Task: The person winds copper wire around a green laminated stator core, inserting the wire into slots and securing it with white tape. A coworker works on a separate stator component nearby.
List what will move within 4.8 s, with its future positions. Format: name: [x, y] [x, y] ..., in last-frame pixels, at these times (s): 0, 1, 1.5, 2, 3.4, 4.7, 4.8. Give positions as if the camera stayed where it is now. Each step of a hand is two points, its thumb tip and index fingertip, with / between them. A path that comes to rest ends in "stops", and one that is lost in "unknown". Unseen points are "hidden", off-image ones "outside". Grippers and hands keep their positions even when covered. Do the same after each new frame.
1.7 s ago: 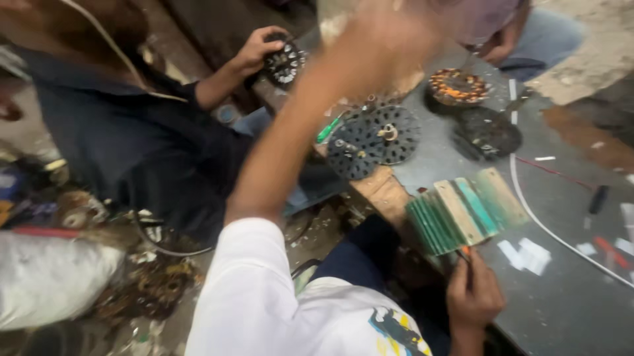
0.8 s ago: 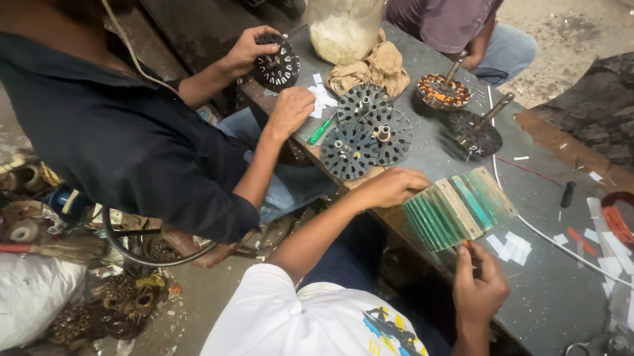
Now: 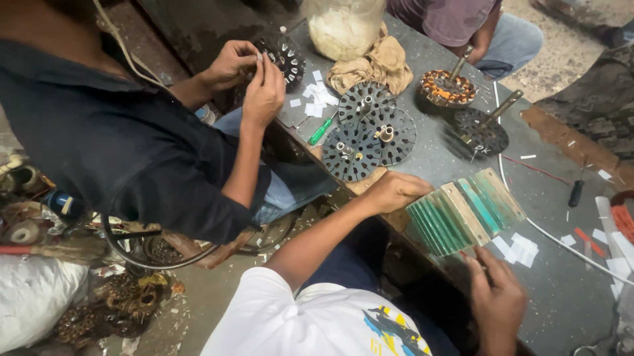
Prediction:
green finned motor stator housing: [464, 213] [471, 216] [468, 218] [468, 220] [467, 222] [452, 220] [450, 222]
left hand: [422, 197]/[433, 191] [421, 200]/[437, 195] [423, 202]/[435, 195] [426, 201]/[425, 192] [425, 208]/[440, 204] [418, 207]/[426, 203] [415, 210]/[426, 207]
right hand: [475, 259]/[482, 250] [510, 284]/[519, 275] [463, 258]/[469, 254] [470, 255]/[476, 257] [458, 248]/[462, 246] [462, 245]/[470, 236] [462, 247]/[467, 236]

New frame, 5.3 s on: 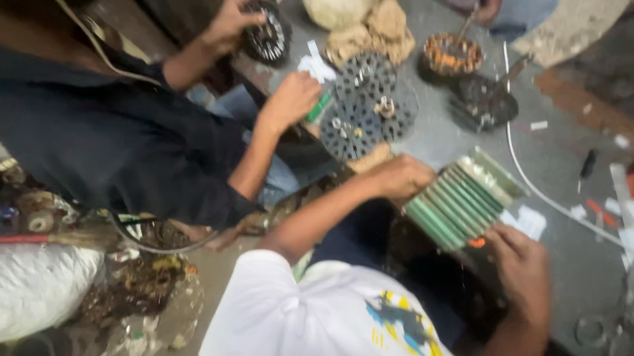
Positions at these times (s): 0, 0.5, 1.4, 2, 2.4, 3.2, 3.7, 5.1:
green finned motor stator housing: [462, 200] [462, 206] [445, 189] [427, 182] [418, 181] [451, 198] [460, 195] [459, 186]
left hand: [427, 191]/[429, 192] [422, 192]/[425, 191] [410, 174]/[415, 173] [396, 161]/[405, 157] [386, 143]/[399, 143] [426, 186]/[435, 181] [436, 178]/[439, 173] [431, 172]/[435, 163]
right hand: [492, 234]/[489, 229] [515, 266]/[515, 256] [457, 224]/[462, 218] [465, 219]/[475, 214] [459, 219]/[464, 214] [480, 223]/[484, 218] [484, 215]/[488, 205] [478, 205]/[483, 189]

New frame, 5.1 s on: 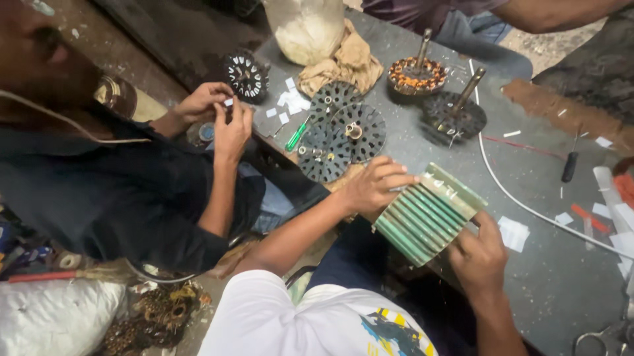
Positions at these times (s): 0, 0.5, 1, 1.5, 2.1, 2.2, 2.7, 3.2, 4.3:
green finned motor stator housing: [428, 216] [440, 215] [442, 236] [441, 230] [435, 245] [433, 249] [436, 235] [429, 241] [426, 241]
left hand: [400, 203]/[402, 194] [408, 197]/[404, 194] [408, 203]/[404, 200] [406, 199]/[407, 195] [406, 204]/[408, 201] [409, 204]/[410, 203] [405, 209]/[407, 205] [400, 219]/[403, 213] [396, 223]/[396, 218]
right hand: [450, 234]/[451, 218] [462, 235]/[465, 228] [465, 267]/[465, 247] [468, 256]/[465, 233] [467, 272]/[462, 250] [469, 273]/[464, 250] [459, 261]/[463, 240] [455, 257]/[460, 246] [450, 255]/[449, 248]

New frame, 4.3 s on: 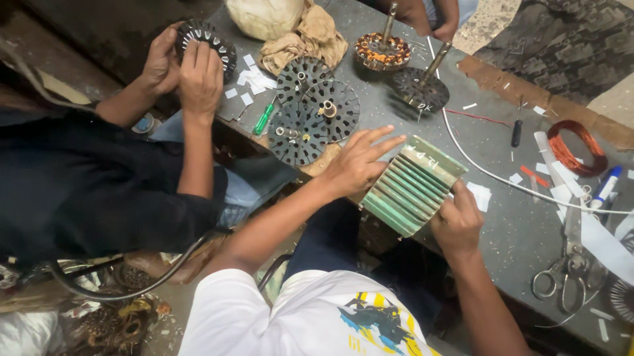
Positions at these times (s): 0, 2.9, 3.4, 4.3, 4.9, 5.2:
green finned motor stator housing: [413, 187] [422, 189] [427, 179] [428, 185] stops
left hand: [384, 174]/[384, 169] outside unknown
right hand: [433, 198]/[433, 190] [435, 205]/[433, 199] [434, 196]/[434, 188] [442, 203]/[444, 192] [450, 205]/[452, 202] [448, 205]/[451, 200]

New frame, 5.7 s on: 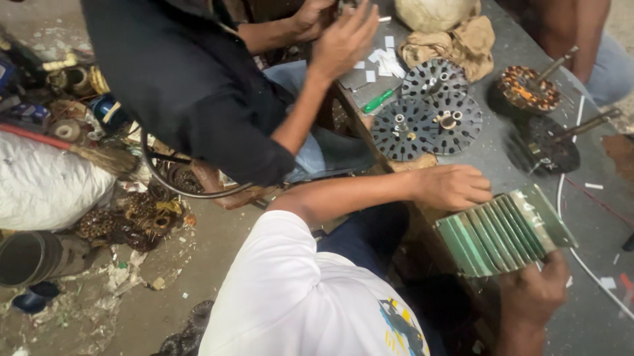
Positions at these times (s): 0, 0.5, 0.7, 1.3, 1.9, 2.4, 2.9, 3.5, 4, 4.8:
green finned motor stator housing: [503, 232] [503, 227] [503, 225] [506, 230] [494, 220] [493, 215] [476, 212] [546, 227] [539, 218] [512, 220]
small white insulation paper strip: hidden hidden hidden hidden hidden hidden hidden [525, 258] [521, 347] [556, 236]
left hand: [474, 212]/[480, 203] [469, 207]/[472, 200] [466, 206]/[475, 200] [471, 201]/[482, 197] [465, 190]/[471, 187] [459, 195]/[473, 187] [463, 192]/[456, 181] [563, 243]/[587, 236] [561, 257]/[572, 249] [542, 230]/[558, 222]
right hand: [511, 255]/[518, 251] [514, 255]/[520, 252] [514, 253]/[520, 247] [517, 254]/[519, 249] [509, 247]/[511, 237] [501, 239]/[512, 231] [496, 243]/[512, 243] [530, 305]/[528, 272] outside [548, 241]/[578, 236]

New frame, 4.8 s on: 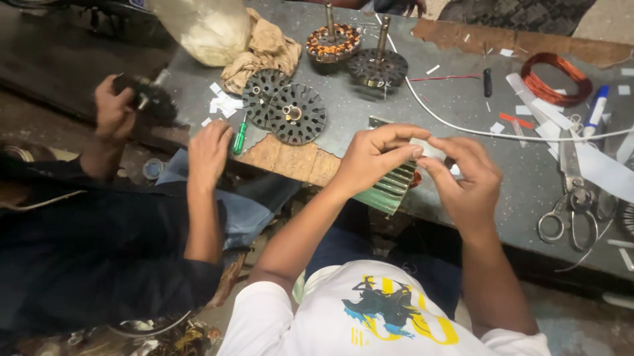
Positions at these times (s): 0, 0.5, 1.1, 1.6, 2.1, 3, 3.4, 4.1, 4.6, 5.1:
green finned motor stator housing: [392, 168] [392, 168] [392, 168] [392, 168] [405, 169] [442, 145] [447, 143] [451, 140] [414, 166] [409, 161]
small white insulation paper strip: [426, 149] [422, 150] [420, 155] [489, 167] [441, 182] hidden hidden hidden hidden hidden
left hand: [416, 152]/[423, 134] [414, 155]/[421, 144] [409, 158]/[418, 148] [356, 133]/[353, 128] [410, 217]/[389, 191] [426, 187]/[428, 136] [428, 187]/[432, 136] [428, 187]/[432, 138] [403, 222]/[393, 193] [390, 146]/[396, 123]
right hand: [422, 159]/[434, 140] [429, 153]/[435, 147] [427, 158]/[432, 155] [447, 187]/[451, 187] [445, 190]/[448, 183] [447, 166]/[452, 167] [443, 161]/[448, 162] [444, 161]/[448, 160] [440, 181]/[442, 178] [439, 178]/[446, 182]

